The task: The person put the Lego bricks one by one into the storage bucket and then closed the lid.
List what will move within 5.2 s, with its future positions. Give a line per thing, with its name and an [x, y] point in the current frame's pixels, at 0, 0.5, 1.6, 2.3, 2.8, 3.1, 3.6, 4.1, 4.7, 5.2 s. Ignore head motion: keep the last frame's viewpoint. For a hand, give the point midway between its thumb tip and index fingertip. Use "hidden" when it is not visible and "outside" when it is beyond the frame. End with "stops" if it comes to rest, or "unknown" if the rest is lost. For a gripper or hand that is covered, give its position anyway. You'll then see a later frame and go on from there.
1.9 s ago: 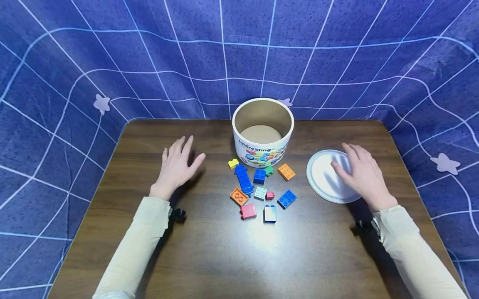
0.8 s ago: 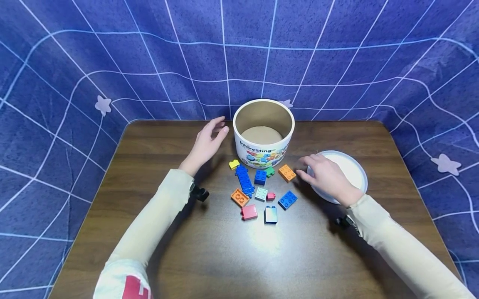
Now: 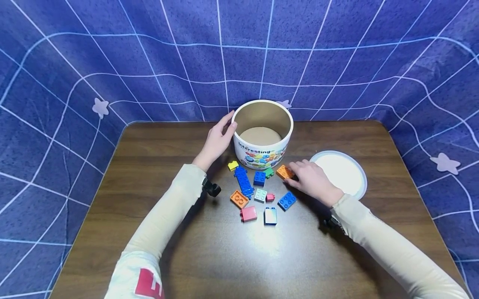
orange rectangular Lego brick: [285, 173] [295, 168] [289, 126] [266, 120] [259, 124] hidden hidden hidden hidden hidden
right hand: [282, 175] [293, 168] [289, 129] [265, 120] [259, 121] [264, 121] [274, 131] [284, 152] [286, 183] [282, 198]

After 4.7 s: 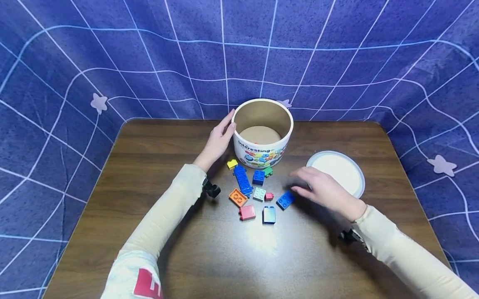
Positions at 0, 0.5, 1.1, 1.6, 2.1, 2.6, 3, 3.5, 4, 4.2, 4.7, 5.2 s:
blue rectangular Lego brick: [285, 200] [285, 200] [286, 201] [288, 198] [290, 188] [291, 175] [289, 163] [284, 150] [277, 137] [274, 132] [269, 123] [268, 118]
right hand: [286, 183] [282, 197] [281, 200] [284, 197] [288, 188] [289, 175] [287, 163] [281, 150] [275, 138] [272, 134] [267, 124] [265, 119]

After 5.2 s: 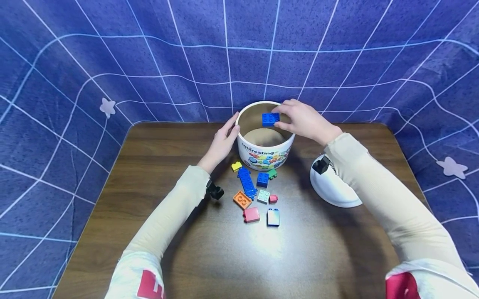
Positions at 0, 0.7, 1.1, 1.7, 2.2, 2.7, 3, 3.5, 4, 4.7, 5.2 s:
blue rectangular Lego brick: [271, 120] [266, 128] [261, 139] stops
right hand: [268, 121] [265, 122] [268, 124] [273, 136] [276, 152] [276, 171] [275, 184] [272, 198] [268, 200] [270, 199] [273, 195]

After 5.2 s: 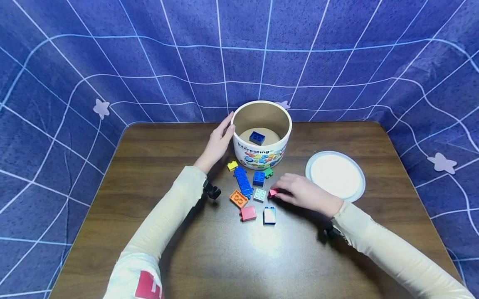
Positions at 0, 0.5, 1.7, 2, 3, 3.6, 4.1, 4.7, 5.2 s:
small red Lego brick: [273, 193] [276, 180] [272, 139] [270, 131] [265, 124] [256, 143] stops
right hand: [269, 193] [272, 183] [268, 141] [266, 134] [261, 123] [265, 126] [266, 134] [269, 152] [270, 172]

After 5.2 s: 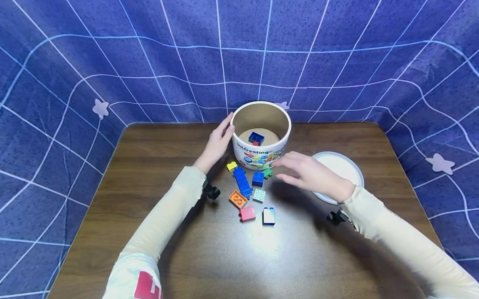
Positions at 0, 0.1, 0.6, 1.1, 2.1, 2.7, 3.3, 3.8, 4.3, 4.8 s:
blue square Lego brick: [269, 216] [269, 216] [269, 216] [269, 216] [269, 216] [271, 212] [277, 199] [281, 180] [279, 164] [276, 146]
right hand: [269, 172] [269, 176] [267, 192] [265, 206] [264, 216] [267, 211] [273, 199] [278, 181] [276, 164] [274, 146]

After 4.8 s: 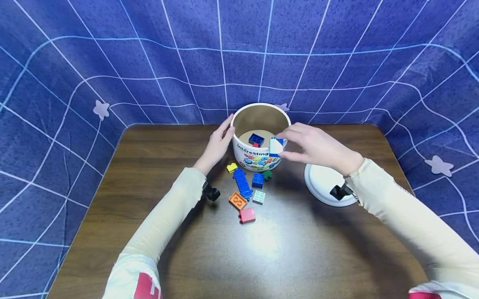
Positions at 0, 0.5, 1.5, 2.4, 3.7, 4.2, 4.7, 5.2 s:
blue square Lego brick: [276, 147] [275, 134] [269, 123] hidden hidden hidden hidden hidden
right hand: [274, 148] [272, 134] [265, 124] [266, 128] [266, 157] [262, 174] [259, 182] [256, 179]

